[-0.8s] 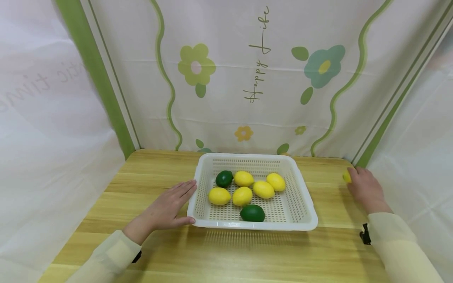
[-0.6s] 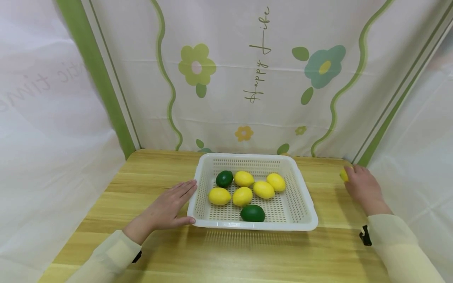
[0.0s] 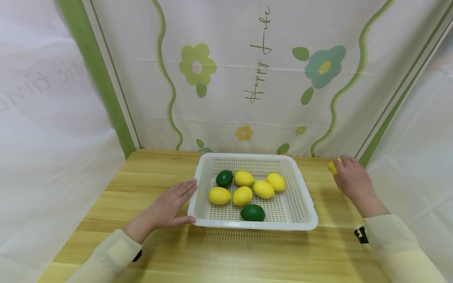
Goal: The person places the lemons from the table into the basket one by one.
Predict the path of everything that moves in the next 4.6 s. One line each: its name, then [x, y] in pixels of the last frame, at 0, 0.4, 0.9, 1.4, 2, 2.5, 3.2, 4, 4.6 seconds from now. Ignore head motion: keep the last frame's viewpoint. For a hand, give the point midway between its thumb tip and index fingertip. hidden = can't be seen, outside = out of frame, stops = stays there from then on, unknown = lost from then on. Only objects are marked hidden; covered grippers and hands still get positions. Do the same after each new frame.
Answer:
yellow lemon: [335, 167] [330, 165] [322, 169] [307, 175] [293, 184] [282, 192] [279, 196] [278, 200] [277, 204]
right hand: [339, 169] [333, 168] [325, 171] [309, 180] [294, 188] [283, 196] [278, 200] stops

